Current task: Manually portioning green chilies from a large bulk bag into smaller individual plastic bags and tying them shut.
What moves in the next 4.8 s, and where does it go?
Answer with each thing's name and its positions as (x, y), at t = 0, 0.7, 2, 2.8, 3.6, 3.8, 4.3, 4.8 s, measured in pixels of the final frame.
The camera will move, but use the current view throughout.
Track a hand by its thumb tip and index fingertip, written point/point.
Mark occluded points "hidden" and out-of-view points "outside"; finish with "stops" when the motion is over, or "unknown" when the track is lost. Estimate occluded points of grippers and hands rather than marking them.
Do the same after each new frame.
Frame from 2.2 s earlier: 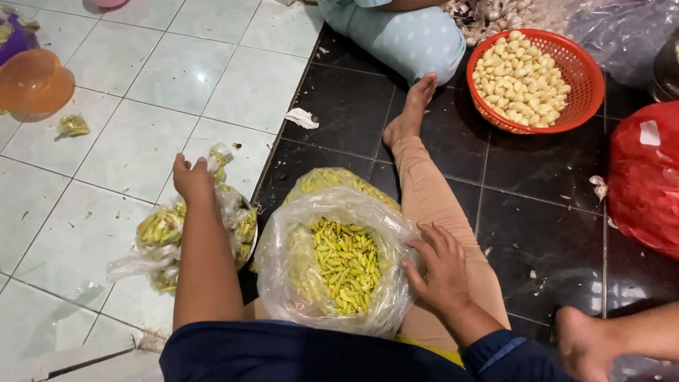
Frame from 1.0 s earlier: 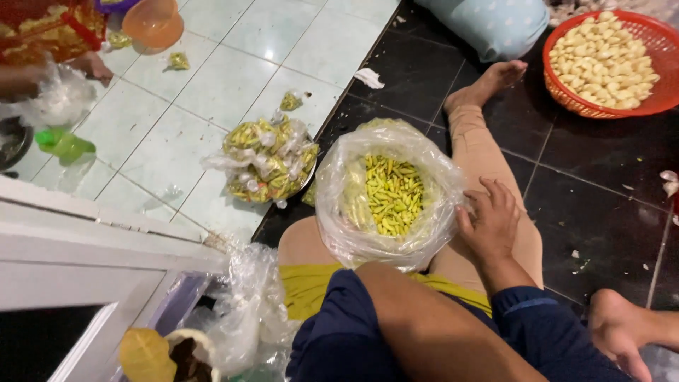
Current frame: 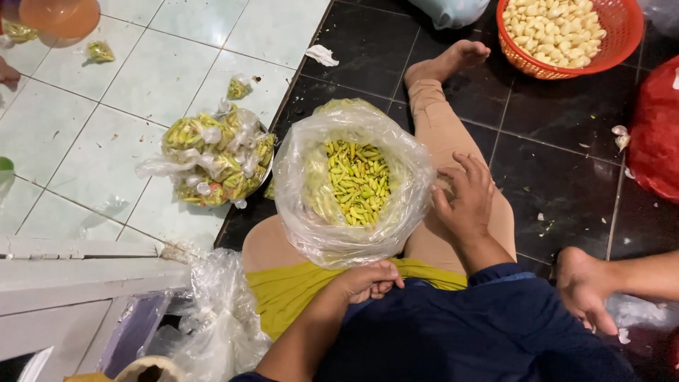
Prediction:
bunch of empty clear plastic bags: (217, 316) (217, 316) (235, 264) (225, 309) (229, 307) (255, 293) (323, 293) (190, 259)
small clear plastic bag: hidden hidden hidden hidden hidden hidden (356, 239) (531, 220)
left hand: (397, 273)/(401, 282) (400, 280)/(397, 288) (240, 290)/(239, 237) (233, 291)/(215, 254) (238, 280)/(229, 260) (274, 276)/(279, 248) (343, 308)/(344, 264) (187, 246)/(164, 226)
right hand: (434, 185)/(440, 174) (438, 186)/(443, 175) (413, 217)/(410, 195) (416, 224)/(408, 206) (489, 55)/(496, 50) (440, 229)/(432, 206) (378, 229)/(373, 229) (578, 143)/(566, 144)

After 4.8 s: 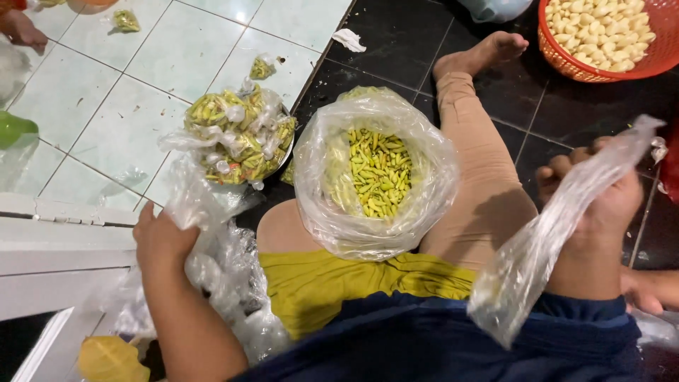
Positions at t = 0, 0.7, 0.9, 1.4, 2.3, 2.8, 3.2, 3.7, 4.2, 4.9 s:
bunch of empty clear plastic bags: (207, 249) (250, 288) stops
small clear plastic bag: (557, 228) (476, 174) (419, 194) (447, 203) (395, 204) (380, 203) (365, 192) (337, 171) (383, 194) (393, 193)
left hand: (201, 235)/(179, 213) (254, 250)/(227, 227) (373, 228)/(363, 184) (421, 233)/(432, 233) (358, 167)/(360, 168) (383, 210)/(371, 215) (357, 202)/(356, 207) (326, 195)/(324, 188) (387, 220)/(396, 218) (397, 230)/(404, 226)
right hand: (615, 150)/(602, 151) (526, 165)/(527, 158) (460, 189)/(465, 190) (526, 183)/(495, 176) (412, 239)/(408, 228) (414, 219)/(414, 217) (413, 214)/(412, 220) (412, 215)/(412, 202) (424, 248)/(421, 203) (412, 233)/(426, 236)

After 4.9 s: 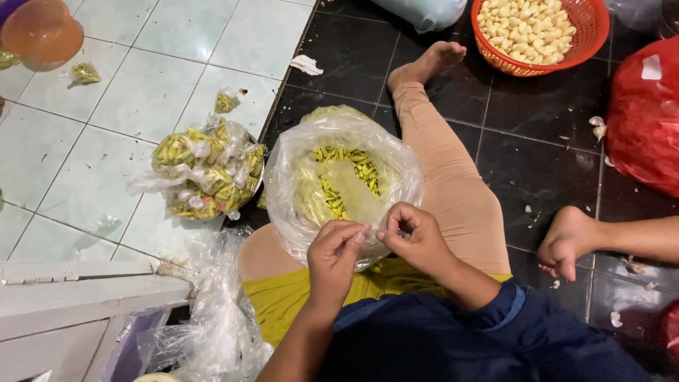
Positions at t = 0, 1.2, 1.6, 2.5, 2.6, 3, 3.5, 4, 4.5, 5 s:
small clear plastic bag: (355, 199) (356, 210) (341, 209) (365, 229) (362, 221) (354, 211) (358, 210) (364, 223) (285, 148) (286, 173)
left hand: (362, 234)/(368, 230) (368, 248)/(365, 247) (339, 233)/(337, 232) (363, 235)/(354, 232) (379, 247)/(359, 231) (357, 240)/(340, 200) (353, 227)/(352, 206) (379, 253)/(369, 191) (325, 168)/(291, 131) (325, 180)/(293, 156)
right hand: (380, 236)/(393, 236) (390, 220)/(382, 209) (604, 138)/(622, 108) (382, 227)/(385, 224) (385, 222)/(389, 220) (375, 237)/(381, 233) (375, 240)/(374, 217) (368, 217)/(367, 201) (357, 195)/(348, 179) (371, 209)/(363, 201)

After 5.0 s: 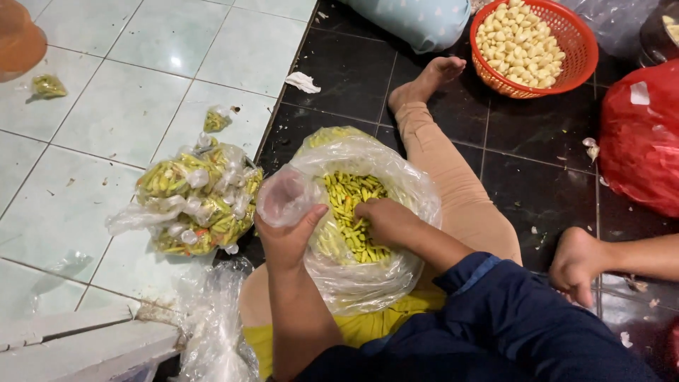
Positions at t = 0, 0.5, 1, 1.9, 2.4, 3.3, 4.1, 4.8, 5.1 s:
small clear plastic bag: (286, 198) (348, 190) (357, 191) (348, 189) (349, 184) (355, 186) (355, 186) (354, 187) (335, 179)
handful of green chilies: hidden (376, 154) (363, 168) (345, 189) (346, 186) hidden hidden hidden hidden
left hand: (331, 206)/(295, 179) (373, 204)/(346, 174) (385, 204)/(361, 180) (373, 202)/(343, 169) (375, 197)/(344, 165) (379, 197)/(358, 167) (378, 200)/(363, 174) (374, 195)/(351, 166) (352, 191)/(322, 154)
right hand: (370, 231)/(360, 222) (368, 175)/(360, 159) (365, 180)/(355, 174) (388, 221)/(373, 198) (371, 250)/(365, 224) (374, 196)/(359, 181) (351, 193)/(351, 175) (361, 175)/(355, 164) (385, 213)/(378, 200)

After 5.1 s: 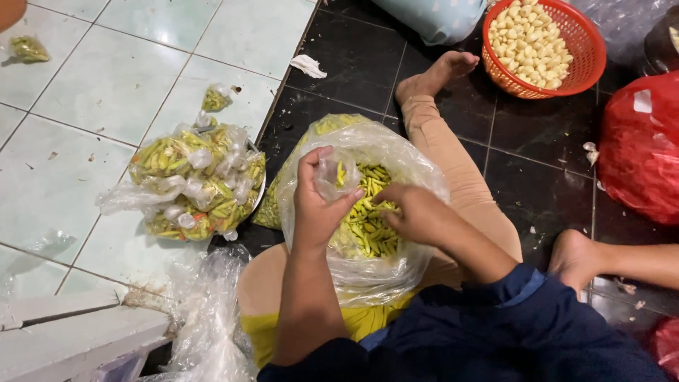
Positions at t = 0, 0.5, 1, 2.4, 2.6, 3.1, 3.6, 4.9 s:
small clear plastic bag: (339, 176) (351, 187) (359, 195) (370, 184) (376, 188) (413, 181) (457, 279) (391, 313)
handful of green chilies: hidden (380, 204) (367, 189) hidden hidden hidden hidden hidden
left hand: (357, 189)/(327, 149) (346, 180)/(343, 155) (346, 186)/(358, 157) (343, 187)/(345, 139) (380, 230)/(359, 156) (400, 223)/(406, 222) (430, 314)/(439, 315) (386, 285)/(392, 295)
right hand: (387, 214)/(380, 200) (387, 219)/(380, 206) (388, 195)/(375, 178) (390, 186)/(397, 198) (397, 189)/(406, 201) (388, 219)/(381, 186) (556, 164)/(543, 207) (403, 311)/(405, 326)

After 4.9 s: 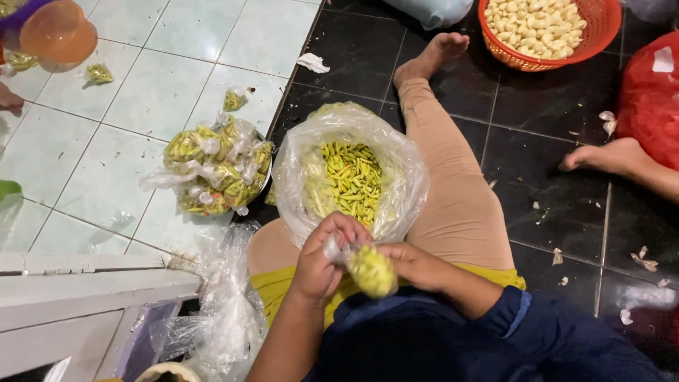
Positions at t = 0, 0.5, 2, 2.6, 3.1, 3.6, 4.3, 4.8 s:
bunch of empty clear plastic bags: (225, 302) (225, 302) (225, 302) (225, 302) (225, 302) (225, 302) (223, 291) (228, 267)
small clear plastic bag: (366, 265) (360, 239) (389, 231) (255, 98) (247, 112) stops
left hand: (343, 232)/(350, 241) (359, 227)/(365, 221) (385, 232)/(383, 235) (244, 105)/(239, 96) unknown
right hand: (378, 264)/(382, 279) (362, 267)/(367, 243) (409, 225)/(407, 219) (450, 202)/(421, 205) (453, 189)/(425, 190) (450, 191)/(422, 189) (443, 196)/(415, 195) (390, 221)/(384, 217)

